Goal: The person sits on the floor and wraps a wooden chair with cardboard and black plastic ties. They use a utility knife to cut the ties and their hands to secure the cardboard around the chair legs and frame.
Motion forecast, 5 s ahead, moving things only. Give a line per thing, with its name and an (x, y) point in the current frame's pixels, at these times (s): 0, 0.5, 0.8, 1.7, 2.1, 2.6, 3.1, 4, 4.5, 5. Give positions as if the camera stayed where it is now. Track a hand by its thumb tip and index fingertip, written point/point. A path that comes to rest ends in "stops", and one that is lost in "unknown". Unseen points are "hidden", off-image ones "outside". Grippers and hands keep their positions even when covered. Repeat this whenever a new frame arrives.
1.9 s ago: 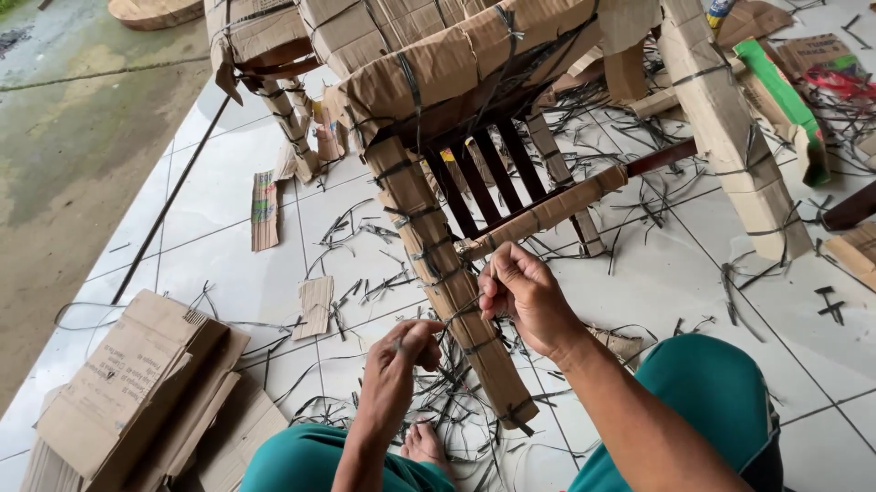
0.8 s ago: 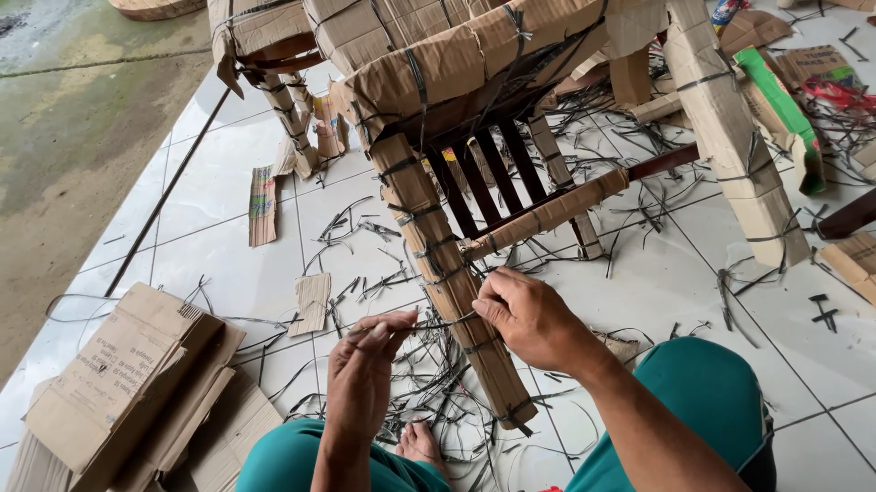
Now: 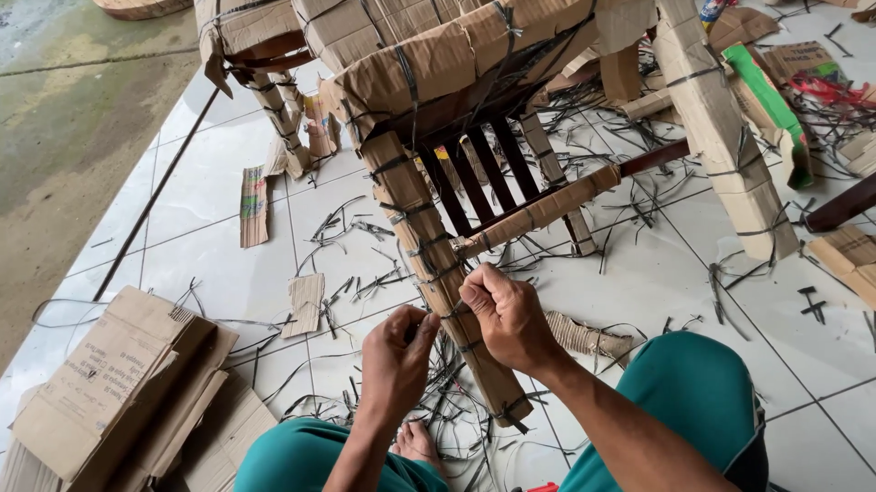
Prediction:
black plastic tie: (450, 313) (452, 313) (446, 321) (426, 329) (418, 327) (416, 325) (417, 326) (439, 312) (463, 333) (463, 333)
left hand: (435, 319)/(433, 340) (428, 324)/(432, 332) (432, 324)/(431, 332) (427, 337)/(435, 341) (449, 339)/(459, 343) (433, 329)/(437, 327) (430, 333)/(410, 319) (424, 328)/(429, 332) (403, 326)/(408, 316) (452, 300)/(393, 262)
right hand: (466, 288)/(473, 303) (486, 288)/(480, 299) (482, 290)/(486, 315) (481, 329)/(460, 329) (457, 364)/(437, 315) (461, 352)/(440, 307) (437, 335)/(439, 312) (490, 267)/(494, 289) (483, 342)/(490, 355) (555, 312)/(554, 331)

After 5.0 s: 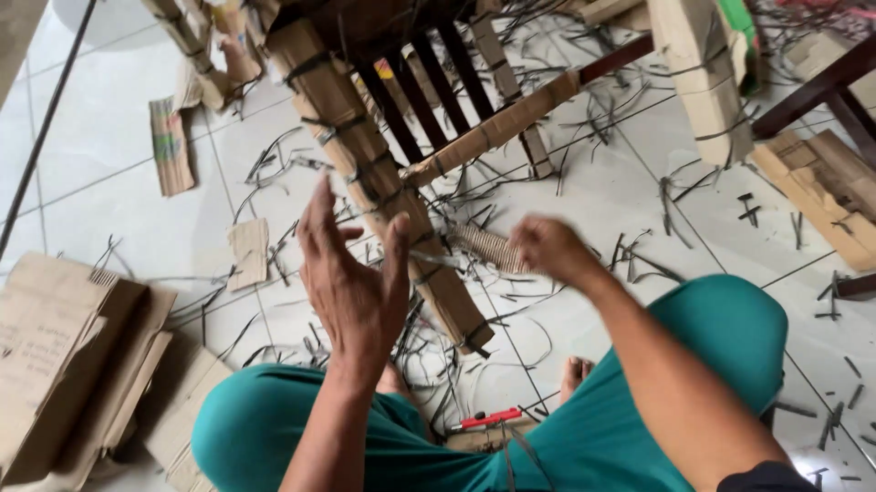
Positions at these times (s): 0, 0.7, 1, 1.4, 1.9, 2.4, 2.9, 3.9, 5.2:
wooden chair wrapped in cardboard: (431, 27) (431, 27) (431, 27) (431, 27) (431, 27) (431, 27) (431, 27) outside (406, 53)
red utility knife: (489, 418) (489, 418) (478, 425) (502, 343) (486, 246) (386, 291) (423, 304) (783, 86) (755, 160)
black plastic tie: (424, 260) (409, 247) (410, 248) (398, 253) (398, 254) (390, 262) (413, 250) hidden hidden
left hand: (399, 225)/(325, 187) (402, 260)/(381, 248) (397, 261)/(394, 270) (390, 265)/(395, 276) (381, 271)/(384, 285) (381, 276)/(385, 285) (282, 261)/(294, 268) (453, 280)/(419, 276) unknown
right hand: (514, 235)/(513, 255) (489, 434)/(490, 388) (510, 420)/(508, 412) (539, 352)/(532, 352) (534, 275)/(500, 278) (460, 317)/(454, 282) (453, 331)/(446, 306) (732, 98)/(733, 121) (725, 154)/(722, 172)

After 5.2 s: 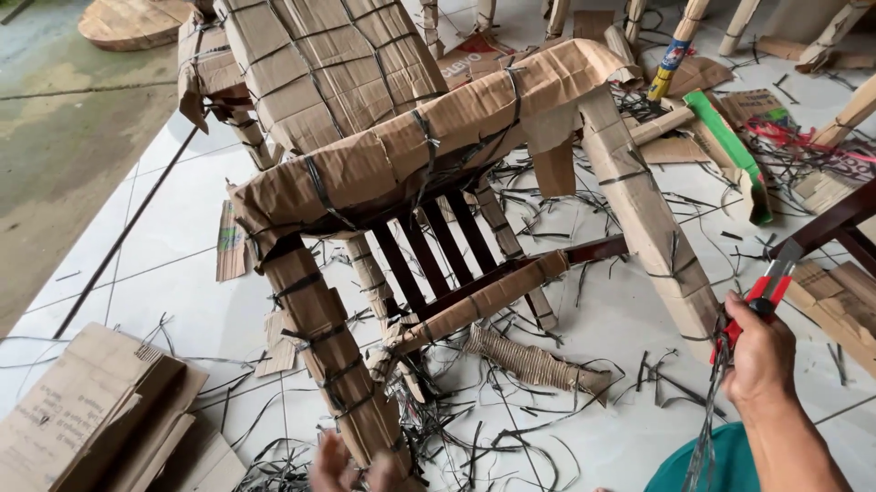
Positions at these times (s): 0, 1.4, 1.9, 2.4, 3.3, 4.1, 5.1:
red utility knife: (760, 301) (546, 413) (509, 419) outside stops
right hand: (733, 290)/(733, 306) (551, 436)/(546, 433) (521, 429)/(523, 435) (662, 185)/(693, 172) (635, 228)/(644, 221) (637, 258)/(657, 275) (623, 318)/(649, 314)

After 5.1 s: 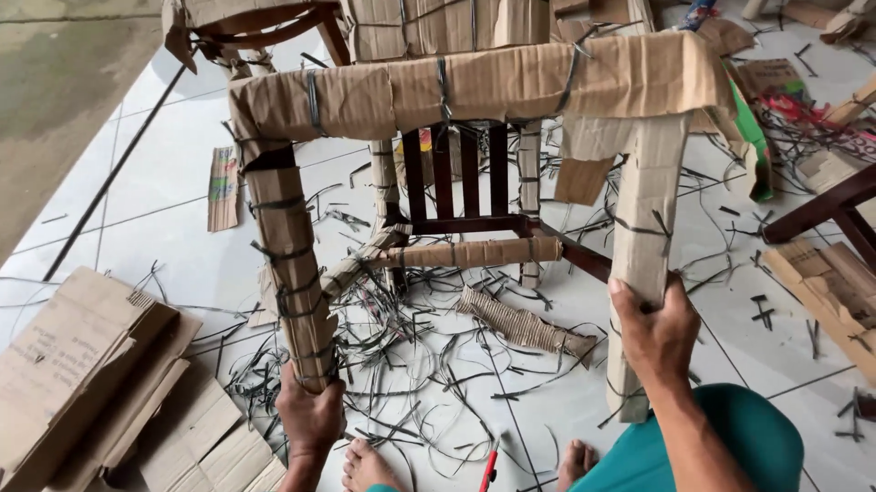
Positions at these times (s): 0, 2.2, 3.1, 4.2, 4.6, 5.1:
wooden chair wrapped in cardboard: (458, 137) (308, 196) (303, 177) (323, 156) (370, 161) (373, 158)
left hand: (334, 377)/(318, 374) (230, 470)/(189, 474) (198, 431)/(155, 433) (476, 223)/(473, 206) (479, 231)/(484, 234) (479, 252)/(449, 227)
right hand: (617, 287)/(642, 284) (436, 260)/(439, 265) (465, 243)/(469, 260) (471, 255)/(464, 224) (520, 236)/(496, 230) (552, 350)/(570, 361)

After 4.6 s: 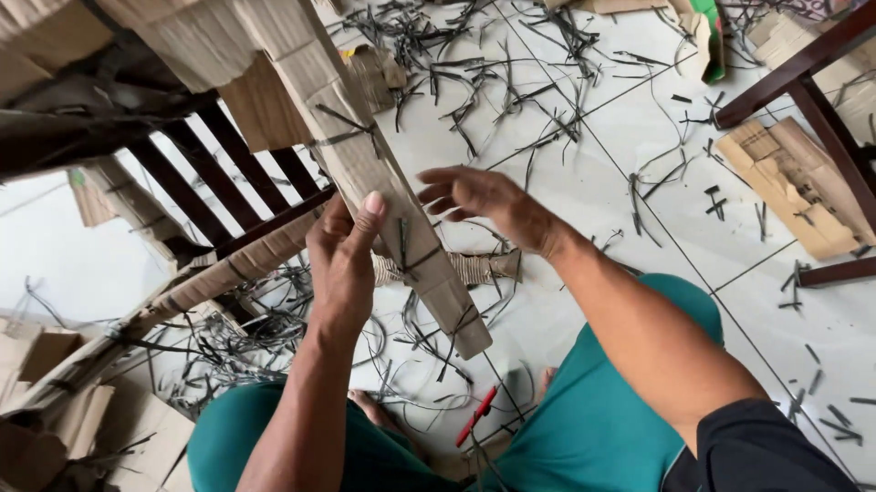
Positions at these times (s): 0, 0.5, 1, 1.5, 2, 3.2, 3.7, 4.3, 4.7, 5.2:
wooden chair wrapped in cardboard: (171, 123) (181, 115) (111, 114) stops
red utility knife: (476, 415) (476, 415) (476, 415) (476, 415) (476, 415) (476, 415) (494, 421) (449, 361) (452, 415) (452, 415)
black plastic tie: hidden (510, 291) (597, 189) (577, 270) (505, 290) (483, 272) (527, 195) (522, 206) (480, 173) (422, 175)
left hand: (386, 195)/(397, 193) (392, 223)/(352, 187) (342, 220)/(329, 198) (561, 356)/(547, 276) (529, 326)/(540, 341) (489, 351)/(492, 366) (490, 441)/(481, 429) (455, 387)/(462, 386) (408, 293)/(410, 294) (371, 165)/(396, 185)
right hand: (445, 186)/(417, 177) (509, 284)/(529, 289) (593, 127)/(582, 126) (582, 162)/(552, 156) (492, 234)/(473, 228) (536, 241)/(530, 254) (583, 210)/(566, 229) (578, 217)/(570, 244) (529, 183)/(514, 204) (422, 170)/(416, 184)

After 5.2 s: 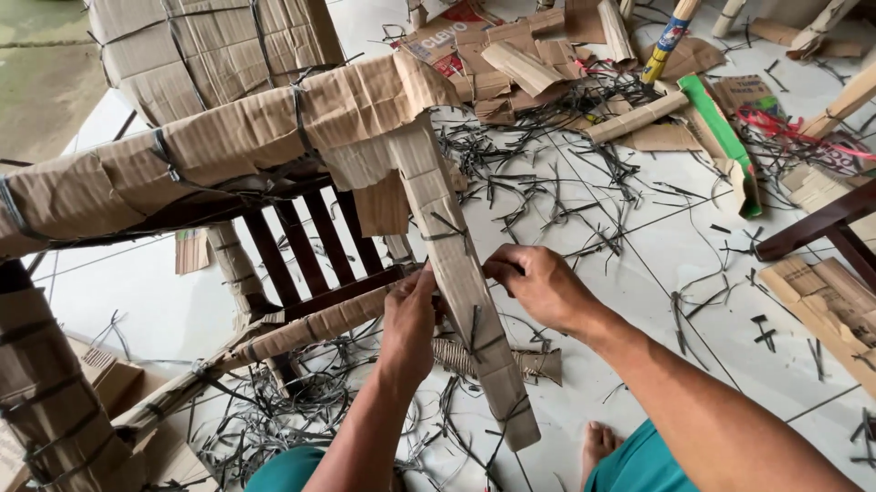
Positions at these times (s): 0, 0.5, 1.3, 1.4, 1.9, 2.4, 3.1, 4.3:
black plastic tie: (482, 271) (490, 264) (467, 338) (465, 337) (478, 296) (480, 291) (471, 268) (465, 278)
left hand: (442, 257)/(458, 276) (407, 280)/(423, 286) (458, 314)/(479, 274) (470, 315)/(481, 277) (474, 304)/(482, 281) (472, 298)/(477, 280) (456, 283)/(458, 287) (428, 301)/(427, 314)
right hand: (483, 267)/(476, 278) (509, 269)/(512, 281) (481, 346)/(471, 338) (480, 345)/(470, 336) (493, 300)/(488, 285) (485, 298)/(490, 302) (500, 258)/(486, 246) (503, 267)/(512, 285)

